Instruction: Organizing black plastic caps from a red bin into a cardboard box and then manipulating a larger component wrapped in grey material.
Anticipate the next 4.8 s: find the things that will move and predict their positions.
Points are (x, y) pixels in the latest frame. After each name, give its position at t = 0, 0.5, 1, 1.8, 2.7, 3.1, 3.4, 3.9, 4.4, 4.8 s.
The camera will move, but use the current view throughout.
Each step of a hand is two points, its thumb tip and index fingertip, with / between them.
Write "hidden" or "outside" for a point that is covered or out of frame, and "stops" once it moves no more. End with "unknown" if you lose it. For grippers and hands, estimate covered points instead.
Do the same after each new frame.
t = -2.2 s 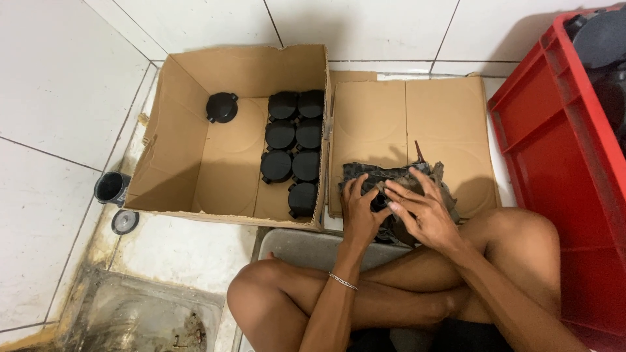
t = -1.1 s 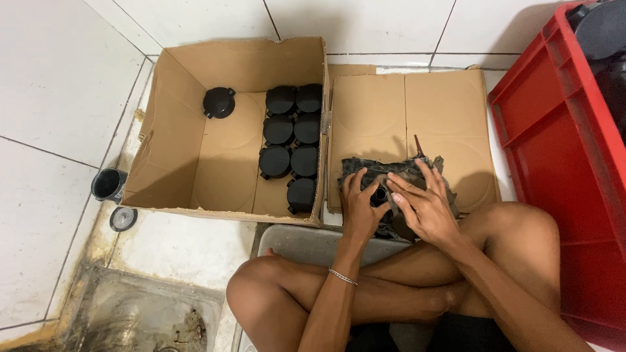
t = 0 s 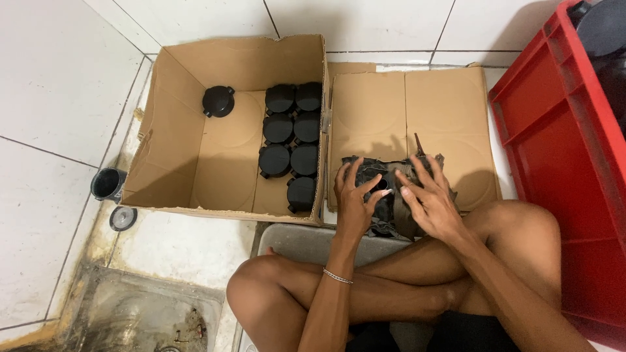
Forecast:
right hand: (405, 190)/(395, 177) (399, 191)/(391, 180) (401, 192)/(392, 181) (397, 199)/(401, 169) (389, 211)/(398, 169) (388, 210)/(395, 169) (383, 221)/(387, 178) (384, 218)/(388, 175) (385, 212)/(393, 169) (384, 220)/(389, 175)

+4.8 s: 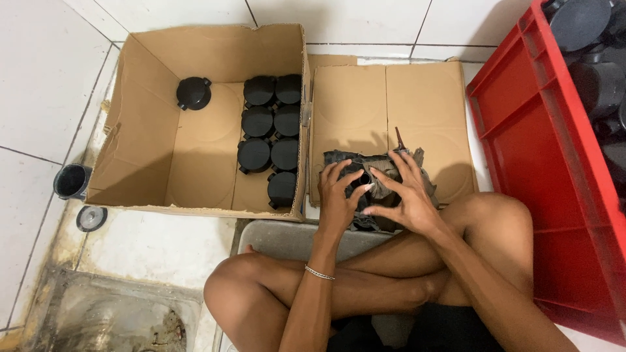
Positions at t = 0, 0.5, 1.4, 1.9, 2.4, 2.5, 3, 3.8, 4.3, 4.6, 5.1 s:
black plastic housing with spout: (359, 179) (360, 179) (359, 180) (359, 179) (361, 178) (361, 179) (361, 179) (368, 174) (378, 173) (370, 183) (373, 187)
grey-brown rag: (384, 186) (386, 193) (386, 194) (385, 195) (386, 194) (385, 194) (386, 193) (393, 190) (401, 187) (398, 192) (403, 189)
left hand: (368, 186)/(363, 171) (367, 184)/(362, 170) (366, 183)/(361, 169) (366, 183)/(361, 169) (367, 184)/(362, 168) (367, 185)/(362, 169) (367, 183)/(362, 169) (360, 182)/(354, 169) (362, 187)/(362, 175) (378, 203)/(364, 173) (374, 200)/(371, 177)
right hand: (365, 214)/(369, 170) (381, 190)/(372, 176) (381, 190)/(371, 177) (383, 186)/(372, 172) (385, 184)/(376, 168) (387, 181)/(380, 166) (385, 185)/(376, 169) (408, 166)/(402, 156) (416, 160)/(414, 155) (397, 171)/(398, 160) (411, 162)/(416, 155)

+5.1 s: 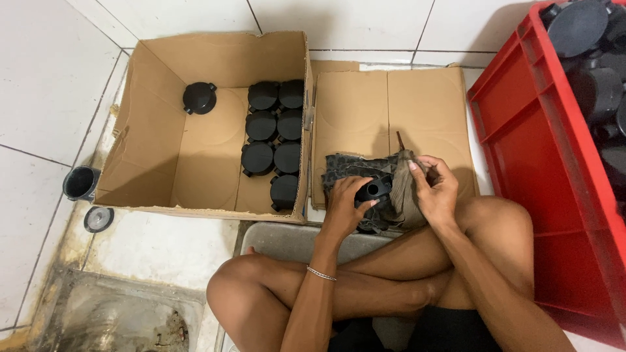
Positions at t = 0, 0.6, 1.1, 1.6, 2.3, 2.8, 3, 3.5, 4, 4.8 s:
grey-brown rag: (404, 191) (391, 196) stops
right hand: (411, 164)/(416, 157) (385, 188)/(376, 181) (390, 182)/(384, 174) (385, 189)/(379, 183) (388, 191)/(381, 180) (388, 186)/(382, 177) (386, 191)/(382, 183) (386, 192)/(382, 184) (389, 191)/(383, 183) (389, 187)/(387, 164)

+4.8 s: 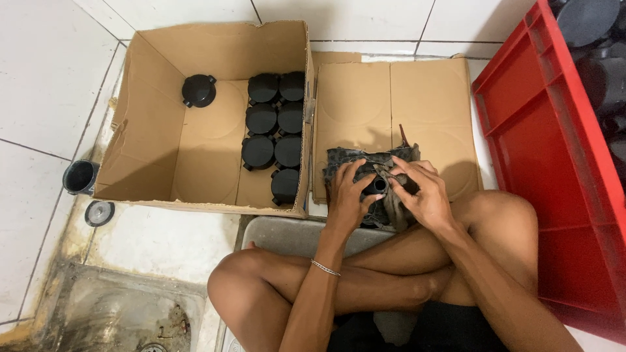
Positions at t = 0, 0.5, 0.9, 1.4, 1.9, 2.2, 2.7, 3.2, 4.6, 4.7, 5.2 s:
right hand: (393, 181)/(391, 158) (393, 181)/(395, 154) (393, 182)/(394, 158) (393, 181)/(395, 158) (393, 183)/(395, 162) (392, 182)/(395, 160) (391, 183)/(398, 152) (392, 177)/(398, 151) (399, 183)/(402, 158) (401, 181)/(405, 156) (397, 182)/(397, 160)

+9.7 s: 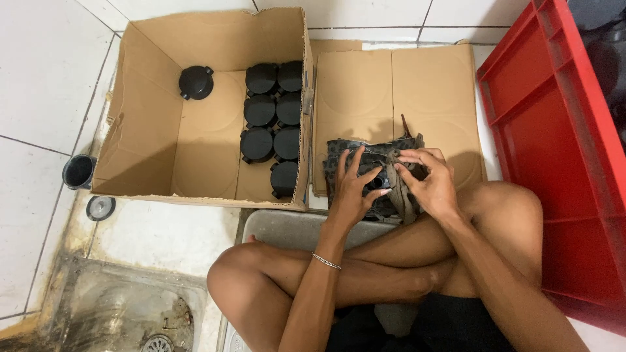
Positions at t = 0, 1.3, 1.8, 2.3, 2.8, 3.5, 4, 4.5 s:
left hand: (388, 190)/(381, 168) (380, 184)/(373, 166) stops

